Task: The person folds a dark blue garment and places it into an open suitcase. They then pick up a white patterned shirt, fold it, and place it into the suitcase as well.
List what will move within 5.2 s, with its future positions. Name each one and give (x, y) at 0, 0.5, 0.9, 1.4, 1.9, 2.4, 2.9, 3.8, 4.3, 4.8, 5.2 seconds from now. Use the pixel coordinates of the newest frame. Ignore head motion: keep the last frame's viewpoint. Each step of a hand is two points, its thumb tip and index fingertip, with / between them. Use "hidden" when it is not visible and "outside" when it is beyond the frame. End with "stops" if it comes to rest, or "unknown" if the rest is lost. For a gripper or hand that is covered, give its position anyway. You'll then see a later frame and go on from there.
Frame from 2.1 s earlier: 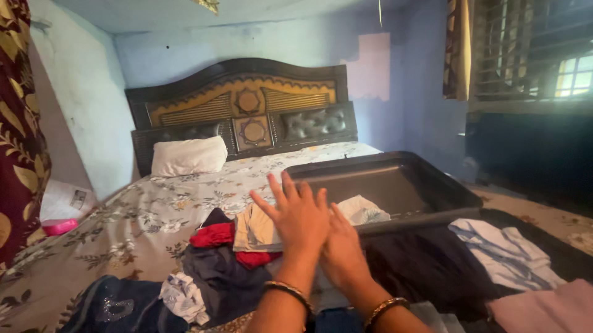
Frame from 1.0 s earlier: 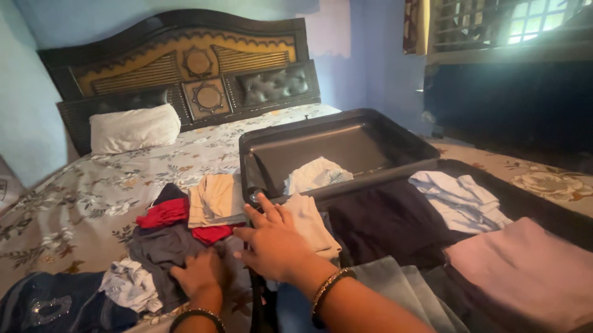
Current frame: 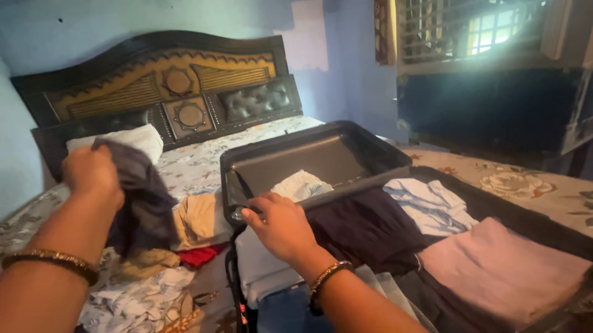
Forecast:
dark blue garment: (141, 202) (271, 81) (352, 96) (314, 167) (325, 194) (339, 196) (342, 191) (333, 177) (294, 108) (331, 148) (360, 203)
left hand: (105, 146)/(111, 147) (200, 39)/(209, 38) (283, 131)/(251, 125) (284, 197)/(253, 162) (332, 191)/(313, 181) (308, 175)/(307, 173) (320, 155)/(323, 153) (287, 188)/(283, 189) (303, 145)/(253, 108) (312, 151)/(279, 113) (301, 205)/(279, 193)
right hand: (245, 214)/(252, 206) (257, 179)/(293, 171) (366, 150)/(364, 151) (359, 173)/(364, 141) (389, 189)/(374, 155) (366, 197)/(360, 170) (381, 191)/(379, 151) (404, 163)/(393, 127) (375, 164)/(371, 120) (407, 159)/(417, 108) (432, 185)/(448, 167)

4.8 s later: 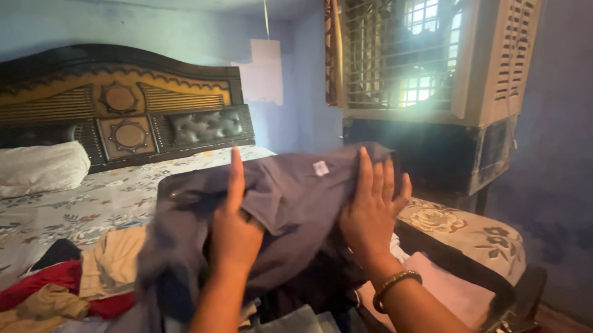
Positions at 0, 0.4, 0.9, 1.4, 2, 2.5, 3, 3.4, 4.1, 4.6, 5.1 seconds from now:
dark blue garment: (278, 215) (306, 252) (301, 258) (301, 258) (295, 247) (312, 201) (296, 261) (296, 262) (297, 268) (305, 268) (282, 240)
left hand: (264, 192)/(231, 151) (248, 245)/(225, 231) (238, 250)/(206, 243) (211, 251)/(206, 246) (203, 217)/(203, 208) (246, 209)/(199, 183) (232, 253)/(221, 248) (218, 262)/(200, 257) (239, 267)/(203, 257) (219, 245)/(196, 224) (196, 248)/(190, 237)
right hand: (355, 203)/(365, 156) (377, 226)/(391, 209) (362, 223)/(362, 212) (319, 246)/(319, 229) (377, 194)/(381, 176) (391, 172)/(467, 151) (371, 217)/(369, 198) (361, 225)/(367, 224) (374, 280)/(395, 274) (363, 239)/(369, 250) (365, 211)/(355, 214)

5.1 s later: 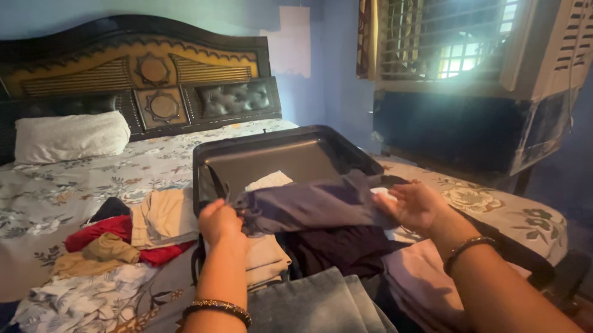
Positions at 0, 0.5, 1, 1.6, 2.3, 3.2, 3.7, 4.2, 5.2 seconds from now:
dark blue garment: (310, 205) (315, 204) (318, 204) (318, 204) (317, 206) (325, 214) (316, 216) stops
left hand: (231, 207)/(225, 197) (245, 218)/(228, 211) (233, 213)/(219, 195) (251, 215)/(241, 181) (222, 198)/(213, 187) (276, 215)/(278, 201) (258, 227)/(251, 214) (250, 228)/(240, 222) (264, 223)/(261, 220)
right hand: (396, 182)/(385, 185) (391, 196)/(397, 189) (391, 203)/(389, 194) (381, 205)/(383, 200) (401, 194)/(407, 195) (400, 194)/(392, 184) (385, 210)/(393, 204) (397, 186)/(390, 183) (350, 204)/(343, 202)

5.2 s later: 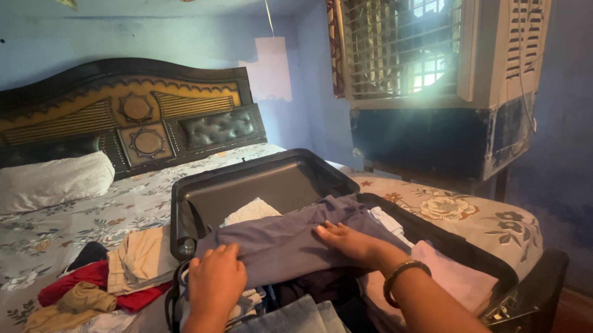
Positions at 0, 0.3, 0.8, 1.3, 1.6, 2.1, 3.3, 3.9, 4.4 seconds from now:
dark blue garment: (289, 245) (288, 242) (285, 245) (286, 246) (282, 250) (295, 241) (310, 242) (319, 255) (307, 246)
left hand: (235, 260)/(233, 257) (206, 258)/(206, 236) (193, 267)/(200, 254) (231, 244)/(232, 232) (232, 230)/(234, 216) (232, 212)/(236, 210) (300, 202)/(287, 207) (319, 246)/(325, 240) (292, 248)/(301, 234)
right hand: (320, 230)/(317, 228) (318, 230)/(317, 226) (319, 229)/(321, 226) (321, 228)/(325, 227) (317, 228)/(324, 215) (317, 235)/(322, 218) (344, 230)/(348, 218) (352, 221)/(352, 214) (355, 199)/(367, 200)

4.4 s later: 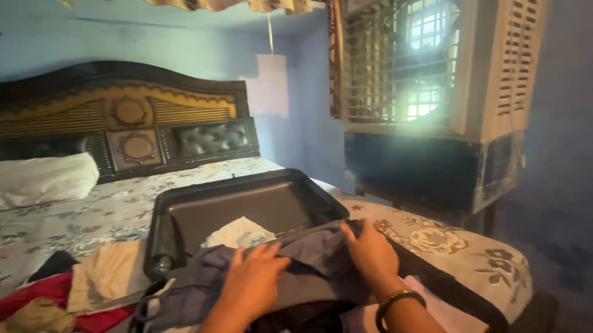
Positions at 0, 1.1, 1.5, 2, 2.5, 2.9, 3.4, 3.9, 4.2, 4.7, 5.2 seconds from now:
dark blue garment: (292, 273) (267, 278) (268, 282) (272, 282) (272, 281) (271, 275) (271, 277) (274, 277) (275, 277) (274, 277) (267, 280)
left hand: (276, 275)/(287, 260) (194, 267)/(198, 251) (204, 263)/(215, 249) (236, 270)/(253, 262) (214, 267)/(222, 254) (197, 259)/(204, 246) (186, 263)/(185, 251) (193, 261)/(179, 261) (181, 254)/(178, 237) (181, 266)/(179, 248) (222, 287)/(238, 273)
right hand: (347, 226)/(359, 227) (308, 279)/(294, 261) (319, 274)/(297, 270) (310, 279)/(295, 260) (308, 279)/(297, 263) (324, 271)/(308, 255) (345, 244)/(341, 238) (346, 250)/(357, 240) (351, 236)/(354, 232) (362, 244)/(364, 232) (292, 293)/(288, 274)

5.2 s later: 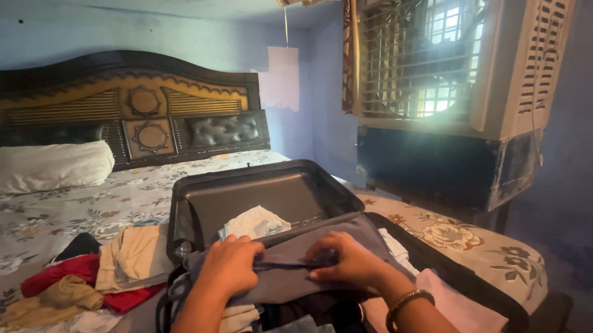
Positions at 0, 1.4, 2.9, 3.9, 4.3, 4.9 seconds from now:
dark blue garment: (289, 265) (305, 260) (290, 269) (291, 269) (295, 276) (315, 259)
left hand: (246, 271)/(260, 258) (317, 279)/(312, 253) (208, 253)/(195, 245) (225, 259)/(208, 249) (238, 239)/(217, 206) (269, 218)/(274, 216)
right hand: (314, 278)/(310, 261) (373, 234)/(380, 228) (332, 253)/(338, 236) (329, 237)/(330, 234) (328, 214)/(295, 223) (295, 246)/(298, 238)

